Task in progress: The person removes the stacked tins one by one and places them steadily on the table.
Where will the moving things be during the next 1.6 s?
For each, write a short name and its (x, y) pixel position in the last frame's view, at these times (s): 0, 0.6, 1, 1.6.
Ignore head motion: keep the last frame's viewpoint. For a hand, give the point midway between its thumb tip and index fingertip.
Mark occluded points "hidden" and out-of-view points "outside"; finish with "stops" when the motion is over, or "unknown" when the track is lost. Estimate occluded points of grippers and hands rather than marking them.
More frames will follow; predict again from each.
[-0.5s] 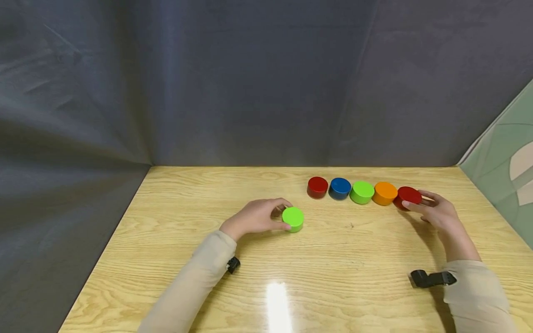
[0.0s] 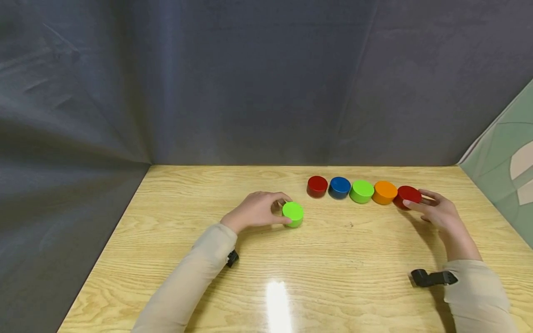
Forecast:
green round tin: (292, 215) (293, 204) (295, 198) (297, 191)
left hand: (298, 213) (298, 202) (300, 196) (303, 188)

